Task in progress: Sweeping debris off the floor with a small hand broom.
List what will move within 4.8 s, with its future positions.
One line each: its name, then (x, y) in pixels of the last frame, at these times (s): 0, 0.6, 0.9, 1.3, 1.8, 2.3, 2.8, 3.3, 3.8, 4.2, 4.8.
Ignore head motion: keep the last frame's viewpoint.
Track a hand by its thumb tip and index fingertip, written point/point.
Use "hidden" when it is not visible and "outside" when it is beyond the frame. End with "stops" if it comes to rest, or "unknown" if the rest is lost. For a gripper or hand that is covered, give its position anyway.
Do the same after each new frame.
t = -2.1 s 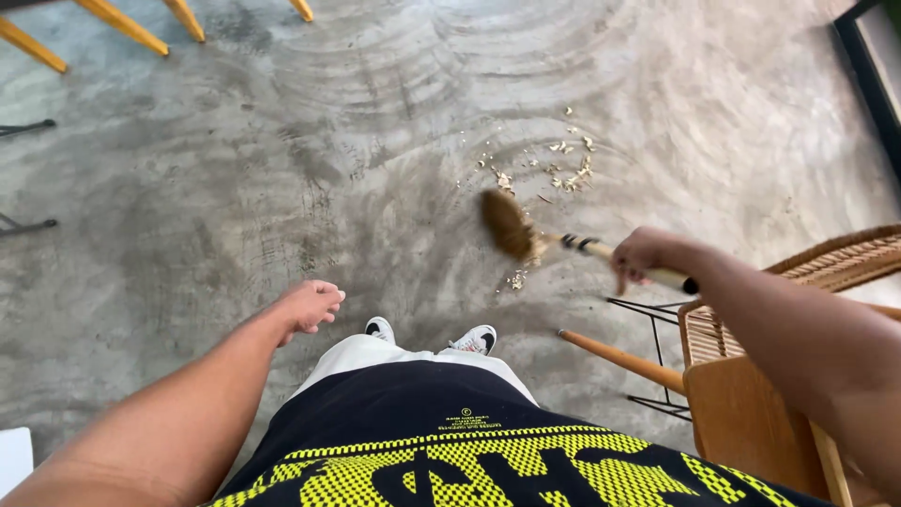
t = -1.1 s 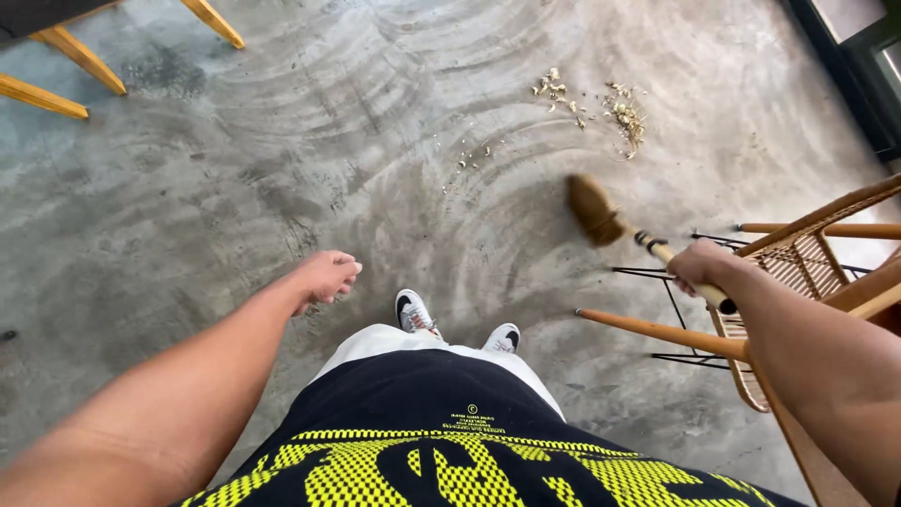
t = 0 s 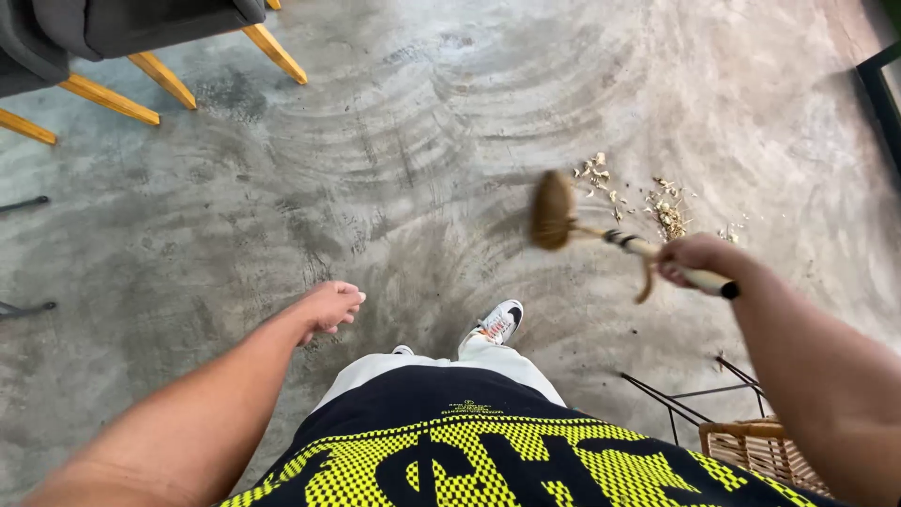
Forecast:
straw broom with wooden handle: (614, 237) (517, 190) (392, 207) (546, 153) (395, 51) (646, 24) outside outside outside (761, 27) (721, 175)
left hand: (363, 297)/(361, 299) (395, 241)/(390, 240) (355, 222)/(353, 223) (288, 193)/(292, 200) (346, 130)/(344, 144) (412, 33)/(406, 48) outside/(439, 6) outside outside outside outside
right hand: (658, 263)/(649, 266) (556, 235)/(549, 245) (435, 229)/(427, 230) (566, 178)/(559, 186) (428, 83)/(426, 91) (675, 49)/(671, 54) outside outside outside (761, 62)/(749, 74) (657, 165)/(657, 181)

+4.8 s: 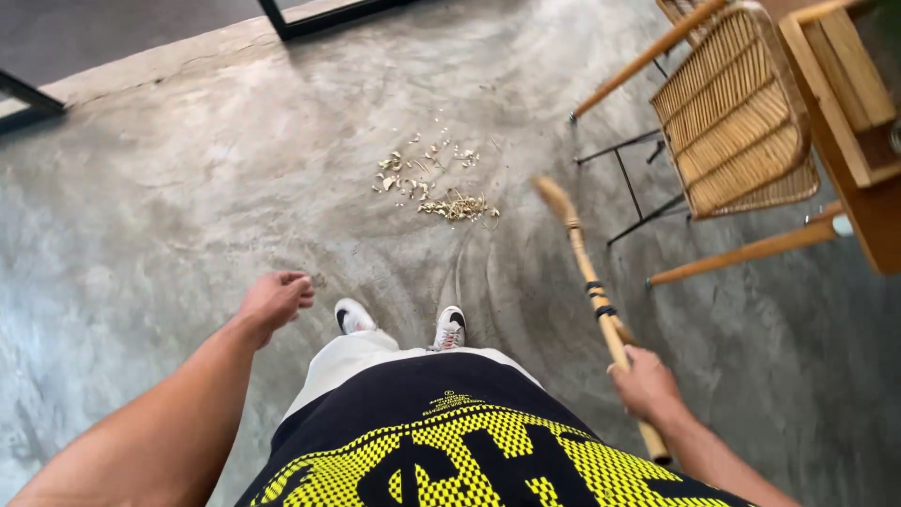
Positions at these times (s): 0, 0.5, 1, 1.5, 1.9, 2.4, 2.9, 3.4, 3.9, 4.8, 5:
straw broom with wooden handle: (595, 292) (486, 200) (461, 226) (361, 180) (395, 146) (529, 95) (560, 59) (560, 66) (530, 110) (479, 70) (441, 74)
left hand: (307, 281)/(309, 282) (278, 231)/(283, 235) (233, 174)/(240, 181) (217, 187)/(224, 196) (235, 175)/(242, 183) (265, 138)/(267, 150) (348, 59)/(343, 71) (365, 65)/(358, 75) (320, 98)/(318, 107) (254, 152)/(256, 162) (255, 147)/(256, 158)
right hand: (611, 366)/(616, 357) (469, 227)/(466, 226) (466, 287)/(463, 287) (362, 202)/(359, 200) (415, 218)/(411, 217) (523, 131)/(518, 135) (562, 74)/(563, 72) (552, 102)/(551, 107) (540, 155)/(539, 159) (485, 105)/(484, 109) (446, 115)/(444, 113)

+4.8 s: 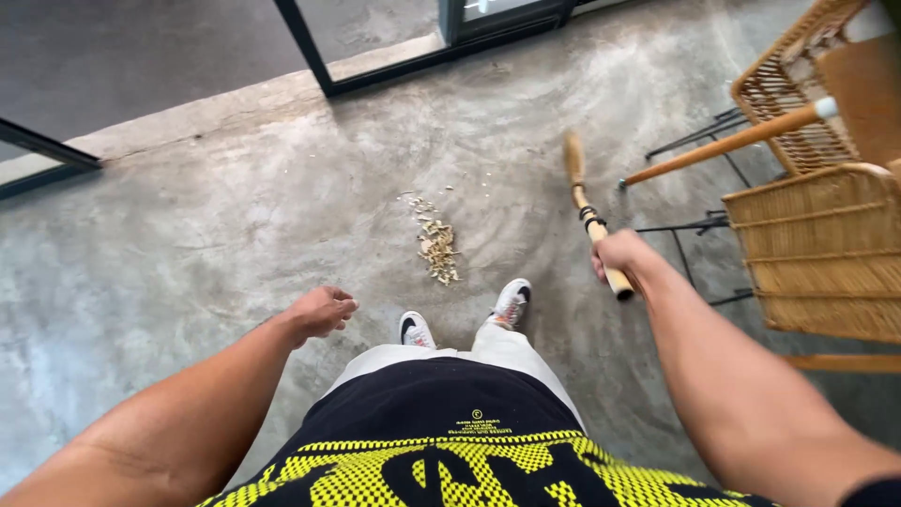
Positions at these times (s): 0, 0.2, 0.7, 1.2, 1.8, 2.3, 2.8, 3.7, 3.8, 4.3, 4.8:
straw broom with wooden handle: (588, 215) (540, 205) (673, 188) (616, 183) outside outside outside outside outside outside outside
left hand: (355, 303)/(350, 303) (358, 300)/(352, 301) (450, 244)/(440, 247) (469, 209)/(457, 216) (539, 60)/(527, 72) outside outside outside outside outside outside
right hand: (592, 251)/(592, 256) (543, 248)/(541, 246) (685, 247)/(686, 253) (655, 219)/(656, 224) (758, 16)/(754, 25) outside outside outside outside outside outside

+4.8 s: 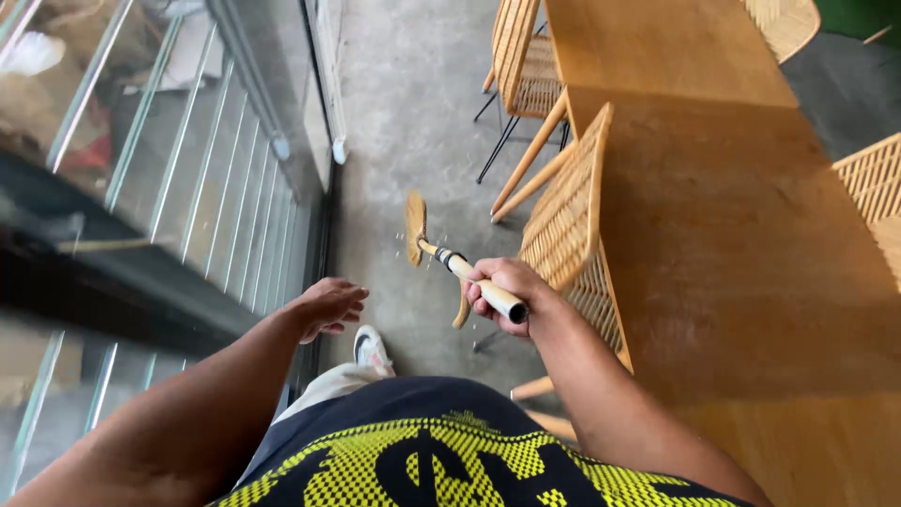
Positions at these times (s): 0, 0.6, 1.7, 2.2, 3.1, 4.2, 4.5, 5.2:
straw broom with wooden handle: (446, 256) (481, 77) (469, 45) (457, 60) outside (401, 5) outside (471, 16)
left hand: (366, 291)/(362, 295) (419, 63)/(416, 76) outside outside outside outside outside outside
right hand: (471, 276)/(467, 281) (491, 118)/(491, 121) (441, 50)/(434, 61) (416, 60)/(404, 65) outside outside outside (439, 19)/(433, 16)

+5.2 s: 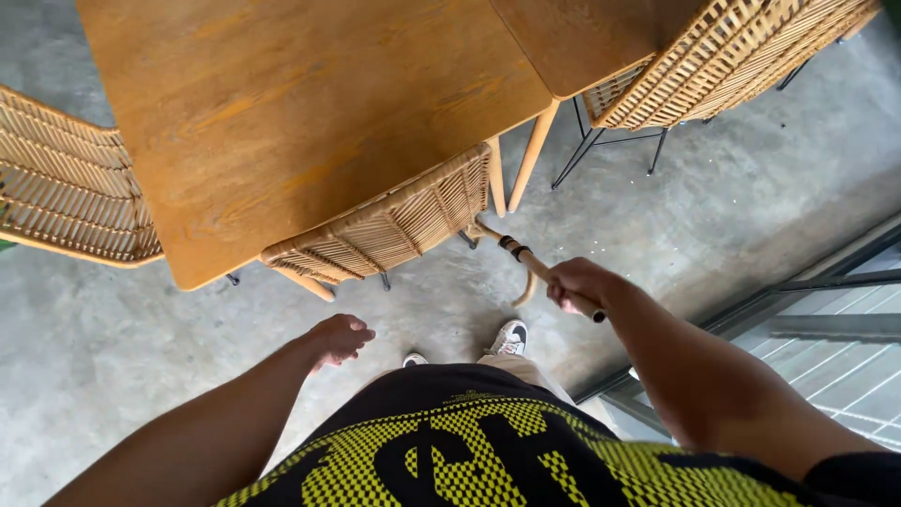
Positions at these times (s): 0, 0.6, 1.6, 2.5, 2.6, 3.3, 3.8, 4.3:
straw broom with wooden handle: (510, 245) (629, 260) (684, 237) (753, 273) (748, 281) (709, 152) (814, 180) (856, 190)
left hand: (375, 333)/(368, 334) (422, 305)/(413, 305) (457, 265)/(453, 270) (552, 217)/(541, 217) (572, 204)/(559, 205) (609, 153)/(597, 158) (630, 138)/(612, 149) (733, 117)/(707, 125)
right hand: (555, 283)/(555, 294) (677, 287)/(673, 299) (765, 269)/(771, 286) (854, 296)/(870, 309) (840, 298)/(849, 312) (765, 181)/(752, 196) (849, 211)/(840, 221) outside

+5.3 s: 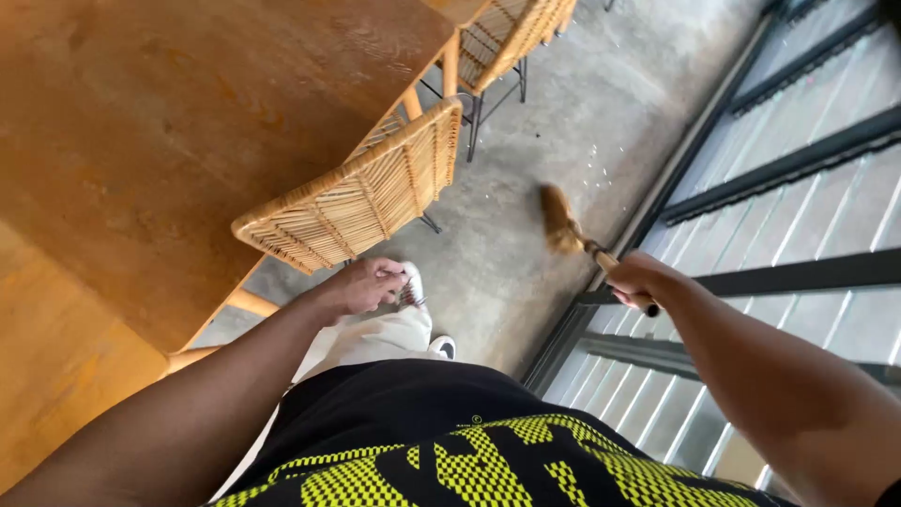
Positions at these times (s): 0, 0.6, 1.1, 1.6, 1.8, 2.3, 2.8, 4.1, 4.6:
straw broom with wooden handle: (588, 246) (523, 196) (555, 144) (628, 87) (615, 73) (656, 81) (671, 92) (628, 227) (677, 42)
left hand: (406, 280)/(403, 276) (484, 192)/(479, 187) (534, 142)/(528, 143) (572, 121)/(551, 127) (579, 116)/(555, 122) (574, 104)/(549, 113) (611, 59)/(584, 71) outside/(645, 18) outside
right hand: (612, 284)/(616, 294) (553, 221)/(547, 233) (596, 176)/(590, 192) (679, 109)/(671, 125) (663, 98)/(652, 108) (707, 91)/(713, 96) (729, 92)/(726, 107) (647, 232)/(647, 229) (709, 19)/(711, 20)

